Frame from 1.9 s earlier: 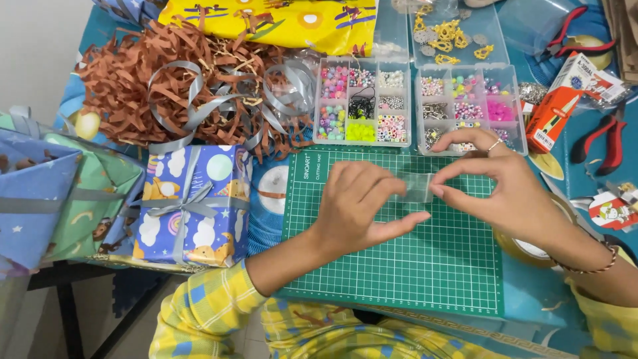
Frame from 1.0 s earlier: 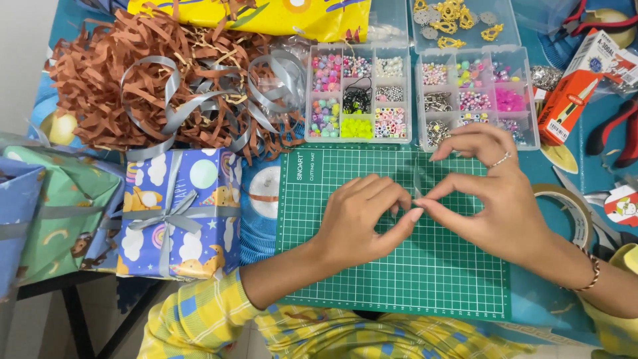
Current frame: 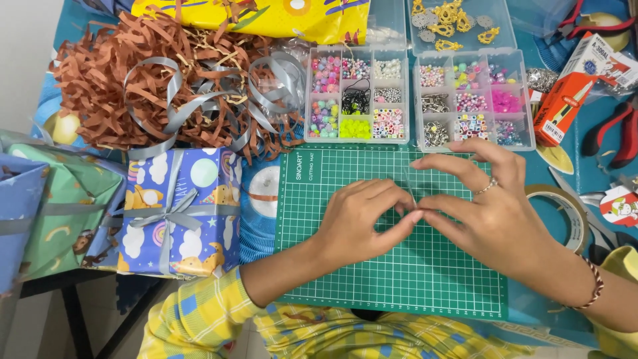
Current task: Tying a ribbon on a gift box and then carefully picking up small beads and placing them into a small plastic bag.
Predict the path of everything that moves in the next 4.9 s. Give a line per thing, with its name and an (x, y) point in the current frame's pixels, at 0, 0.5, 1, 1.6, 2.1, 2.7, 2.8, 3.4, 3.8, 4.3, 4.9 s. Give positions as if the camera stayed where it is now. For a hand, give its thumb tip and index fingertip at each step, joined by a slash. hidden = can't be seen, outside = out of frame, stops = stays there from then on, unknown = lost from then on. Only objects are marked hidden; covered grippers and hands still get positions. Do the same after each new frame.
small clear plastic bag: (416, 194) (425, 193) (421, 187) (422, 207) (421, 216) (418, 224) (415, 226) (415, 215) (421, 213) (428, 220) (424, 250)
left hand: (420, 212)/(411, 210) (416, 209)/(415, 210) (407, 212)/(407, 215) (427, 216)/(423, 191) (426, 219)/(422, 201) (432, 235)/(427, 204) (428, 230)/(426, 213) (427, 234)/(431, 196) (429, 235)/(431, 199) (431, 233)/(431, 214) (427, 266)/(435, 241)
right hand: (414, 212)/(425, 209) (417, 218)/(421, 209) (422, 207)/(432, 212) (424, 211)/(433, 217) (428, 212)/(438, 218) (443, 255)/(422, 227) (437, 255)/(422, 225) (536, 130)/(516, 100) (529, 84)/(539, 81) (516, 74)/(521, 65) (323, 118)/(321, 118)

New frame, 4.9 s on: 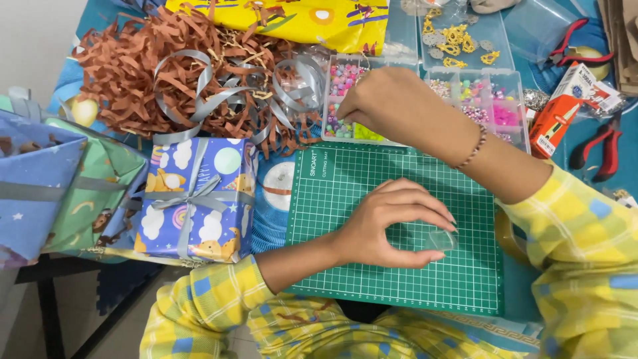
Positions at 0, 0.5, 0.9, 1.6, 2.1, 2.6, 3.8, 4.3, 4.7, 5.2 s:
small clear plastic bag: (441, 240) (440, 237) (424, 191) (405, 158) (433, 224) (435, 228) (434, 220) (416, 178) (410, 166) (411, 168)
small purple bead: hidden hidden (345, 101) (386, 168) (420, 225) (422, 227) (421, 222) hidden hidden hidden
small coral bead: hidden hidden hidden hidden hidden hidden hidden (382, 107) (418, 158) (418, 170)
left hand: (444, 255)/(451, 232) (444, 252)/(450, 228) (434, 204)/(431, 183) (416, 172)/(405, 142) (440, 240)/(448, 212) (441, 244)/(450, 215) (440, 236)/(447, 204) (427, 194)/(421, 167) (424, 180)/(412, 154) (425, 182)/(411, 154)
right hand: (344, 118)/(341, 119) (336, 118)/(334, 118) (343, 104)/(344, 101) (430, 154)/(422, 145) (349, 102)/(367, 108) (338, 121)/(340, 114) (340, 122)/(342, 122) (386, 110)/(377, 110) (432, 154)/(430, 165) (422, 160)/(421, 159)

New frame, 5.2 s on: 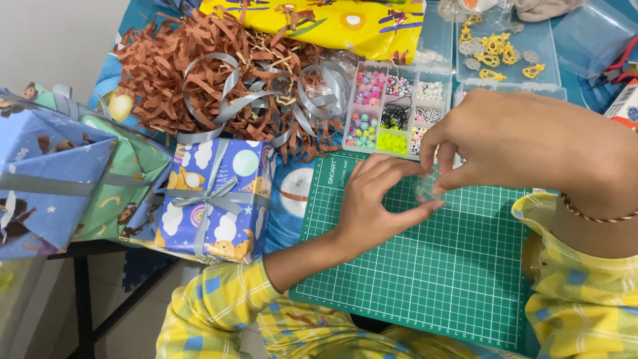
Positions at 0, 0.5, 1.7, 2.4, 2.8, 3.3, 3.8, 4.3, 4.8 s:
small clear plastic bag: (428, 188) (447, 232) (435, 207) (420, 180) (444, 238) (444, 238) (431, 203) (408, 167) (428, 188)
small yellow-green bead: hidden hidden (366, 119) (413, 182) (436, 231) (436, 232) (425, 203) hidden hidden
small lavender bead: hidden hidden hidden hidden hidden hidden (365, 110) (409, 150) hidden
left hand: (442, 205)/(429, 174) (452, 250)/(457, 217) (445, 223)/(442, 191) (433, 197)/(422, 168) (452, 255)/(460, 224) (452, 256)/(460, 224) (442, 219)/(440, 189) (420, 175)/(406, 150) (437, 207)/(433, 174)
right hand: (440, 182)/(440, 179) (359, 128)/(367, 123) (366, 120)/(371, 122) (421, 149)/(417, 150) (361, 137)/(358, 125) (362, 134)/(358, 125) (366, 116)/(363, 109) (420, 146)/(414, 153) (396, 125)/(394, 130)

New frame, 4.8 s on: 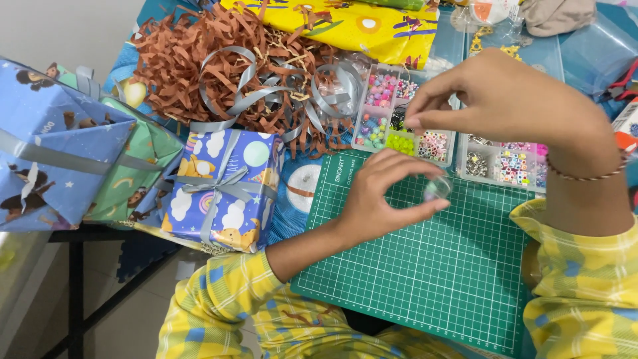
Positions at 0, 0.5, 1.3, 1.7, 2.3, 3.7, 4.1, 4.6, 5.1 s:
small clear plastic bag: (437, 189) (450, 234) (413, 154) (412, 154) (420, 162) (406, 160) (417, 170) (428, 171) (420, 188)
pinch of pastel beads: hidden hidden (423, 109) (417, 131) (416, 139) hidden hidden hidden hidden
left hand: (445, 208)/(442, 176) (457, 248)/(464, 217) (423, 165)/(413, 143) (421, 163)/(410, 139) (432, 174)/(420, 149) (403, 147)/(410, 143) (409, 152)/(415, 144) (420, 163)/(426, 155) (419, 173)/(404, 200)
right hand: (409, 127)/(407, 133) (362, 144)/(362, 138) (429, 116)/(421, 114) (423, 136)/(410, 141) (419, 144)/(414, 150) (414, 142)/(422, 150) (421, 148)/(428, 157) (433, 152)/(438, 164) (441, 138)/(428, 145)

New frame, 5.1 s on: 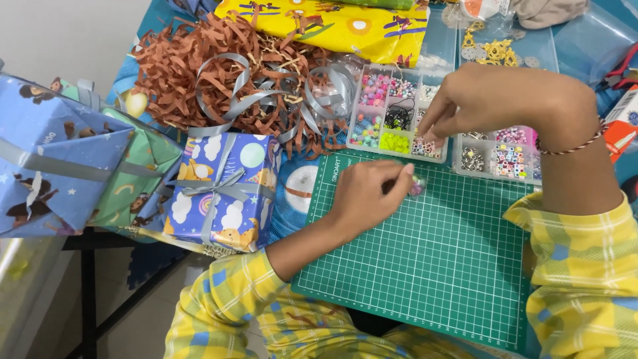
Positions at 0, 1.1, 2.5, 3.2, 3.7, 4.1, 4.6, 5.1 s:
small clear plastic bag: (415, 185) (402, 181) stops
small clear plastic bag: hidden hidden hidden hidden hidden hidden (340, 79) (373, 74)
left hand: (411, 170)/(398, 198) (431, 217)/(432, 216) (430, 218)/(437, 210) (430, 218)/(437, 211) (430, 218)/(438, 212) (430, 218)/(438, 211) (431, 214)/(436, 213) (400, 152)/(399, 124)
right hand: (432, 134)/(421, 143) (338, 140)/(338, 136) (346, 116)/(344, 108) (352, 104)/(339, 81) (363, 91)/(352, 91) (341, 122)/(346, 116) (354, 82)/(347, 84) (387, 58)/(386, 60)

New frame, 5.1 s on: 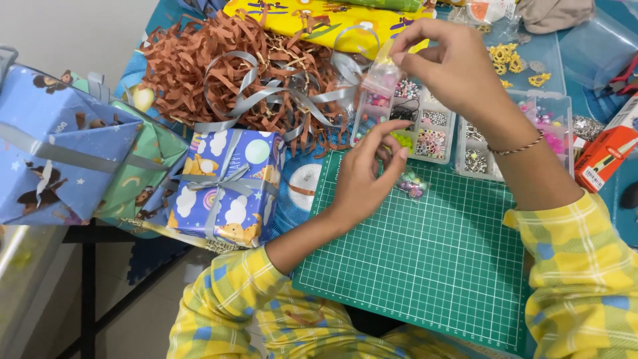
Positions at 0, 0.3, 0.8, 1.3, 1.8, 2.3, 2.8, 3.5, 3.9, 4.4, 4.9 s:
small clear plastic bag: (383, 74) (378, 96) (346, 111) (355, 118) (405, 155) (407, 169) (412, 167) (410, 172) (436, 206) (445, 208) (442, 200)
left hand: (407, 152)/(408, 125) (402, 142)/(343, 93) (365, 121)/(336, 90) (375, 133)/(335, 90) (413, 166)/(391, 103) (412, 174)/(404, 108) (418, 173)/(418, 144) (432, 188)/(428, 158) (448, 214)/(452, 199) (454, 228)/(461, 197) (452, 218)/(457, 189)
right hand: (397, 58)/(396, 61) (382, 88)/(383, 81) (364, 120)/(366, 113) (371, 108)/(367, 107) (422, 111)/(390, 157) (407, 145)/(419, 171) (419, 171)/(432, 186) (455, 161)/(415, 157) (588, 94)/(585, 90) (544, 112)/(543, 103) (541, 108)/(547, 108)

